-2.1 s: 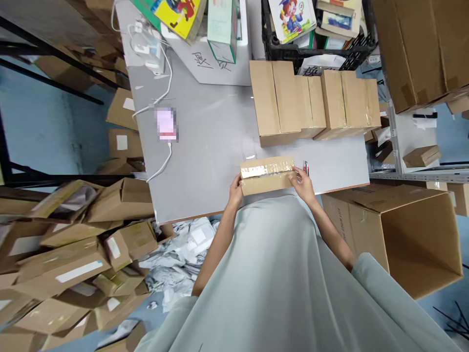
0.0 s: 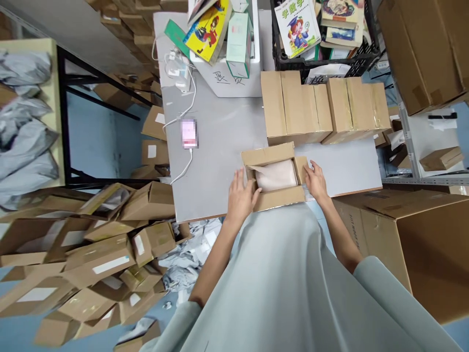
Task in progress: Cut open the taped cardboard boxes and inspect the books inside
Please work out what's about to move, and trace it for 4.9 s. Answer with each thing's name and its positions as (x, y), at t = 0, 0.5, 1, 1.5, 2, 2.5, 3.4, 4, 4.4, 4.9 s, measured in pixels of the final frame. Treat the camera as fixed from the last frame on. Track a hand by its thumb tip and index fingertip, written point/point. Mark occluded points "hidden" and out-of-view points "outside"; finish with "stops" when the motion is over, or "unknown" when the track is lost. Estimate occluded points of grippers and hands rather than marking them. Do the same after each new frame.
small brown cardboard box: (274, 178) (270, 179) (271, 178) (271, 178) (274, 177) (279, 178) (266, 180) (266, 180) (228, 179) (202, 176)
white foam wrapping sheet: (276, 176) (276, 176) (273, 175) (266, 177) (258, 176) (257, 170) (286, 121) stops
left hand: (258, 189)/(256, 182) (256, 188)/(249, 176) (281, 186)/(285, 180) (278, 183)/(273, 177) (251, 180)/(250, 178) (243, 170)/(243, 169) (267, 121)/(266, 113) (234, 184)/(236, 188) (196, 193)/(200, 199) (184, 197)/(169, 193)
right hand: (308, 174)/(303, 166) (299, 177)/(296, 172) (289, 181)/(288, 187) (277, 175)/(278, 182) (273, 177)/(276, 169) (271, 173)/(269, 168) (298, 124)/(301, 120) (296, 182)/(294, 183) (256, 166)/(259, 172) (252, 156)/(257, 153)

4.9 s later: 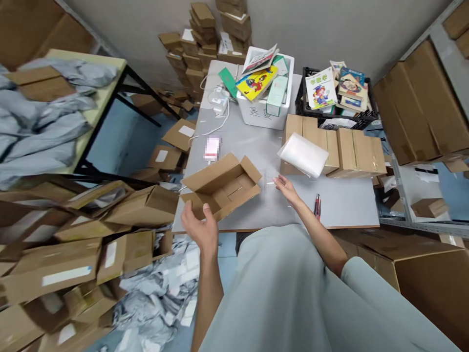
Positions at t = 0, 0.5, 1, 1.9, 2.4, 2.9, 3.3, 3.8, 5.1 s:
white foam wrapping sheet: (303, 154) (304, 155) (295, 175) (281, 199) (277, 198) (276, 197) (257, 187) (207, 165) (215, 169)
left hand: (207, 205)/(193, 199) (293, 180)/(296, 167) (294, 180)/(291, 182) (284, 202)/(281, 200) (279, 206)/(278, 203) (284, 207)/(279, 202) (256, 202)/(262, 194) (198, 177)/(215, 173) (201, 159)/(196, 167)
right hand: (273, 178)/(275, 176) (311, 166)/(310, 168) (309, 187)/(310, 180) (286, 207)/(292, 200) (282, 206)/(287, 198) (278, 210)/(282, 195) (258, 202)/(269, 186) (196, 181)/(226, 166) (208, 181)/(226, 181)

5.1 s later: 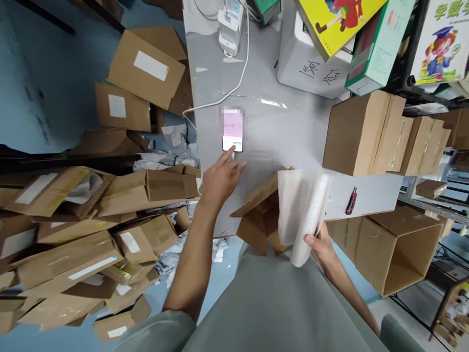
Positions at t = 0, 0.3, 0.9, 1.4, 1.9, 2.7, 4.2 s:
white foam wrapping sheet: (303, 212) (302, 212) (305, 210) (321, 217) (314, 217) (312, 214) (335, 216)
left hand: (243, 163)/(238, 176) (249, 160)/(245, 169) (237, 173)/(240, 182) (286, 220)/(288, 201) (236, 154)/(239, 141) (233, 151)/(235, 141) (227, 127)/(224, 112)
right hand: (303, 235)/(300, 210) (303, 236)/(299, 210) (307, 233)/(303, 208) (321, 246)/(315, 211) (313, 242)/(313, 212) (312, 240)/(311, 212) (338, 238)/(330, 214)

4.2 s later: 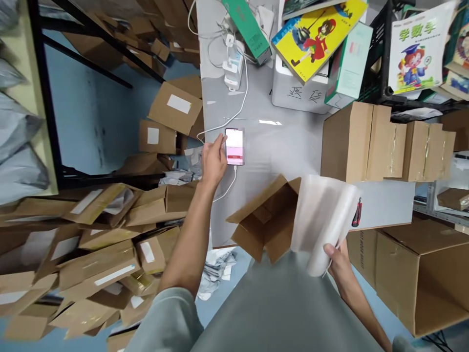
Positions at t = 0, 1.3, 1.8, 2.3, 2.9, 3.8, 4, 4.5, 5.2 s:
white foam wrapping sheet: (324, 222) (311, 218) (314, 220) (314, 219) (350, 222) (369, 226) (379, 213) (352, 222) (344, 229)
left hand: (225, 144)/(224, 133) (238, 154)/(240, 144) (237, 149)/(237, 140) (232, 149)/(233, 141) (367, 265)/(347, 225) (365, 231)/(344, 217) (377, 242)/(351, 213) (352, 244)/(335, 225) (367, 260)/(351, 243)
right hand: (323, 242)/(322, 221) (309, 235)/(309, 219) (311, 237)/(311, 220) (312, 235)/(311, 222) (353, 243)/(336, 223) (393, 241)/(376, 230) (369, 234)/(365, 230) (364, 235)/(358, 209) (347, 260)/(345, 241)

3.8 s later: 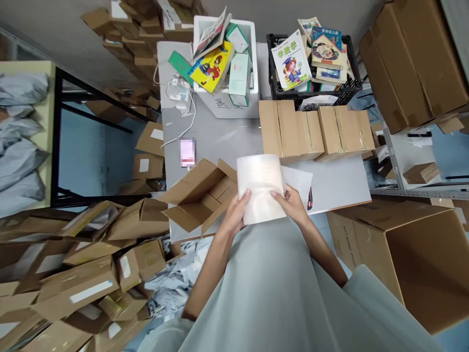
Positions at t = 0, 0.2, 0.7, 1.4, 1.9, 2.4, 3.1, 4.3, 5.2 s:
white foam wrapping sheet: (262, 188) (277, 176) (254, 185) (241, 187) (248, 197) (241, 206) (230, 208) (177, 204) (216, 190)
thin tan book: hidden hidden (244, 209) (232, 197) (236, 219) (245, 218) (252, 208) (243, 215) (243, 215)
left hand: (251, 189)/(253, 188) (260, 197)/(253, 181) (234, 199)/(239, 194) (244, 210)/(248, 205) (217, 214)/(227, 210) (227, 206)/(240, 204) (213, 212)/(221, 213) (161, 224)/(144, 215) (209, 216)/(213, 204)
right hand: (271, 192)/(271, 191) (267, 196)/(268, 195) (257, 195)/(265, 179) (247, 221)/(241, 203) (269, 197)/(272, 200) (243, 218)/(244, 215) (262, 206)/(266, 202) (174, 213)/(181, 199) (212, 198)/(209, 189)

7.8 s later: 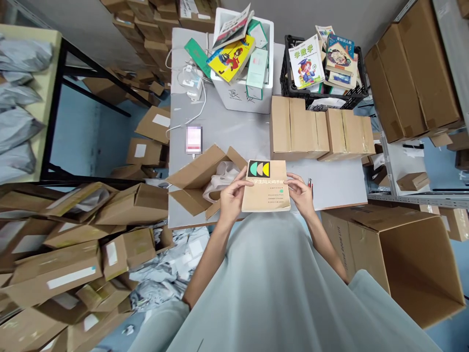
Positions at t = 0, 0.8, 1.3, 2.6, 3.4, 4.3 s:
thin tan book: (266, 186) (263, 192) (263, 190) (266, 178) (265, 188) (275, 195)
left hand: (249, 182)/(252, 186) (249, 191)/(252, 187) (250, 190)/(252, 186) (271, 187)/(271, 182) (256, 188)/(255, 176) (258, 187)/(252, 177)
right hand: (286, 186)/(284, 185) (280, 189)/(278, 185) (279, 186)/(274, 181) (264, 198)/(263, 187) (277, 189)/(278, 184) (286, 186)/(287, 176)

